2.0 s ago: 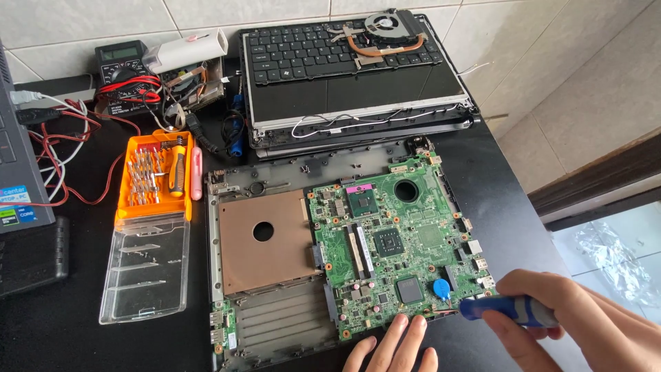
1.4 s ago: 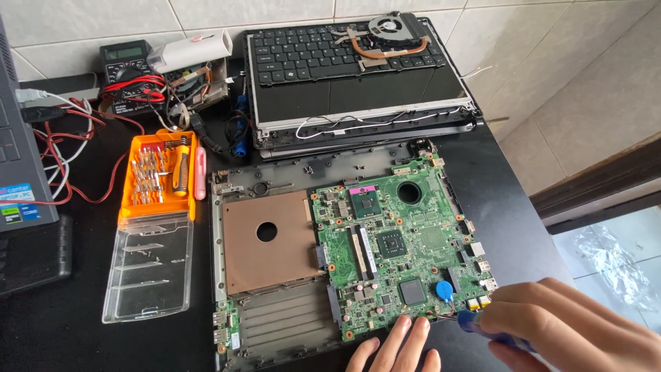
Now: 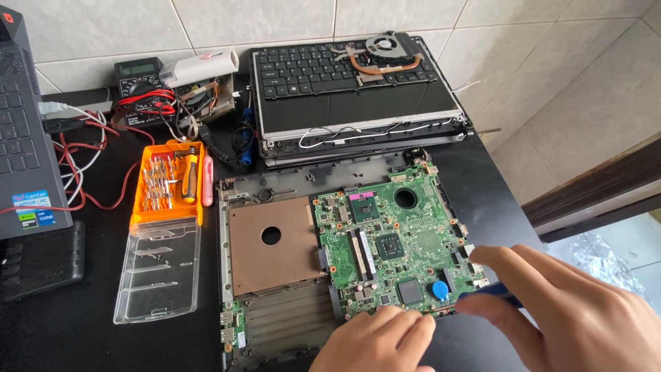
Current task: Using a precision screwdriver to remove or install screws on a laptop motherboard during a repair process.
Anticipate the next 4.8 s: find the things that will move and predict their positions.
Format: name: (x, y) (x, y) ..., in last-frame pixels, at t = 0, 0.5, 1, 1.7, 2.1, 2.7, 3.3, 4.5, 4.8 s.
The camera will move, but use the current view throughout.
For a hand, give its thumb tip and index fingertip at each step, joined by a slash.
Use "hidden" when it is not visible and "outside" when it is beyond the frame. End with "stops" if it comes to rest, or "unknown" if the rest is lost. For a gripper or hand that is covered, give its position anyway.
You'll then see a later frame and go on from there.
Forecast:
blue-handled screwdriver: (491, 297) (489, 302) (492, 303) (479, 320) (477, 318) (490, 309) (486, 313) (483, 304) (482, 312)
left hand: outside/(430, 322) (400, 331)/(404, 309) (402, 333)/(414, 302) stops
right hand: (459, 305)/(470, 263) (462, 313)/(473, 271) (475, 313)/(476, 278) (463, 333)/(426, 281) (471, 317)/(430, 286) (465, 323)/(451, 260) (473, 315)/(441, 272) (468, 314)/(448, 277) (469, 328)/(439, 280)

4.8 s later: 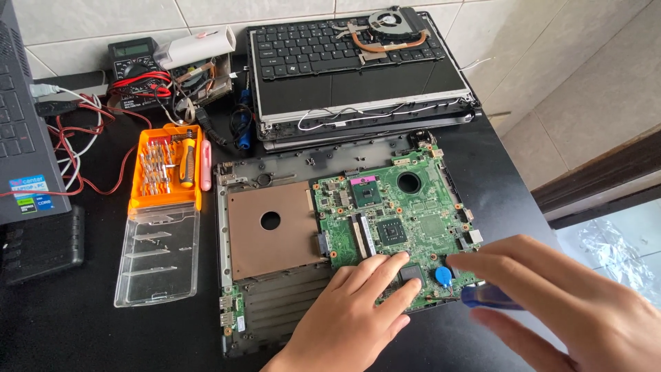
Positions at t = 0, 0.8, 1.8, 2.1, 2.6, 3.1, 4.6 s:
blue-handled screwdriver: (485, 297) (483, 297) (486, 295) (501, 277) (490, 290) (487, 286) (495, 290)
right hand: (471, 313)/(442, 264) (477, 299)/(432, 268) (476, 305)/(432, 220) (464, 287)/(455, 232) (465, 309)/(442, 235) (467, 300)/(439, 241) (483, 294)/(457, 267)

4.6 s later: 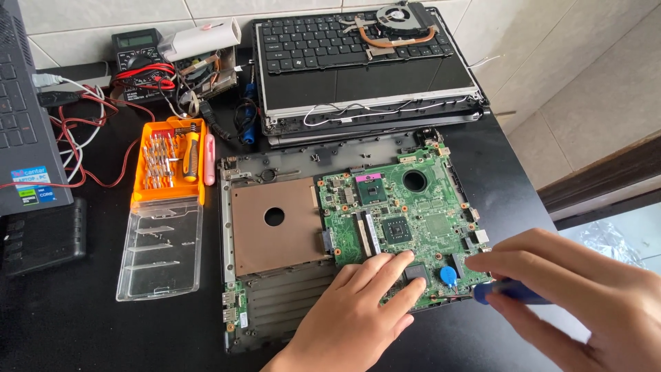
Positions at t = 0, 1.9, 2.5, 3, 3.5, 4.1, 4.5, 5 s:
blue-handled screwdriver: (504, 292) hidden hidden (570, 265) (593, 272) (580, 263) (595, 276) (589, 276)
left hand: (407, 317)/(419, 283) (170, 234)/(176, 226) (136, 240)/(140, 219) (232, 257)/(242, 248) outside/(476, 343) (460, 337)/(468, 295) (449, 339)/(457, 285) (447, 339)/(455, 288)

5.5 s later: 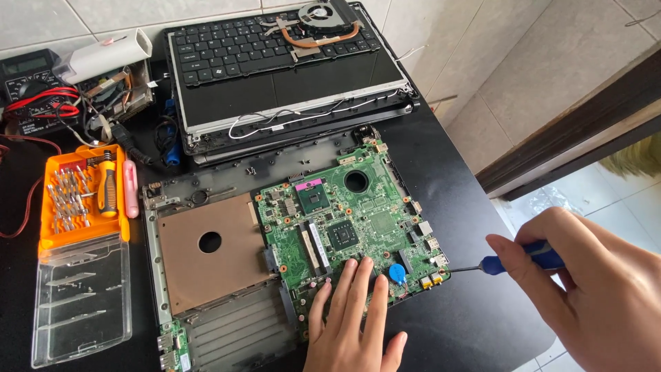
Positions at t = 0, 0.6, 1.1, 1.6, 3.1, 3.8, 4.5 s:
right hand: (495, 247)/(525, 261) (496, 270)/(478, 219) (514, 223)/(515, 230) (504, 243)/(512, 226) (498, 245)/(503, 226) (511, 266)/(478, 235) (508, 256)/(474, 235)

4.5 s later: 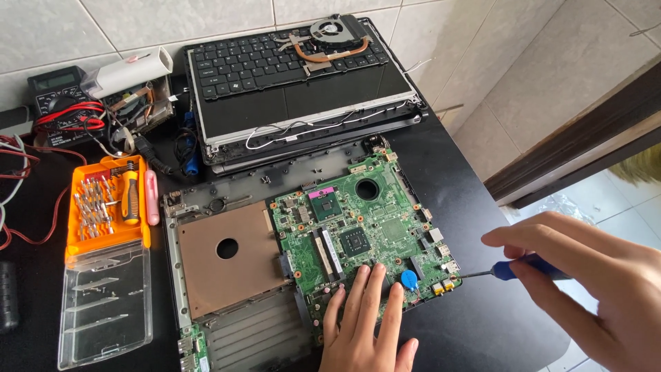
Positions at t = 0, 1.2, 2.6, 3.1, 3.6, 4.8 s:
right hand: (519, 261)/(485, 241) (511, 271)/(490, 233) (520, 269)/(485, 237) (520, 268)/(485, 224) (503, 286)/(488, 226) (518, 264)/(489, 223)

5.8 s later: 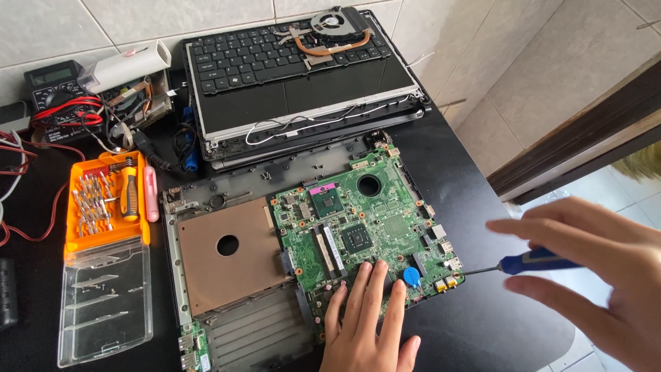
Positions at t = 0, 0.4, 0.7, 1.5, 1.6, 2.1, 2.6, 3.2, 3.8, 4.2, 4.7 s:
blue-handled screwdriver: (525, 263) (519, 264) (521, 260) (530, 260) (531, 265) (530, 257) (531, 263) (529, 262) (534, 272) (433, 323) (324, 253)
left hand: (416, 336)/(403, 286) (416, 338)/(402, 286) (416, 338)/(403, 286) (417, 337)/(403, 285) (416, 337)/(403, 286) (417, 336)/(403, 286) (417, 339)/(404, 285) (417, 340)/(403, 285) (426, 341)/(408, 286) (400, 313)/(399, 321) (317, 277)/(312, 279)
right hand: (511, 281)/(489, 222) (521, 269)/(488, 224) (524, 248)/(496, 219) (515, 265)/(499, 213) (519, 265)/(491, 213) (524, 249)/(502, 209) (520, 257)/(499, 218) (524, 261)/(501, 221) (522, 273)/(515, 230) (414, 318)/(408, 279) (454, 272)/(459, 281)

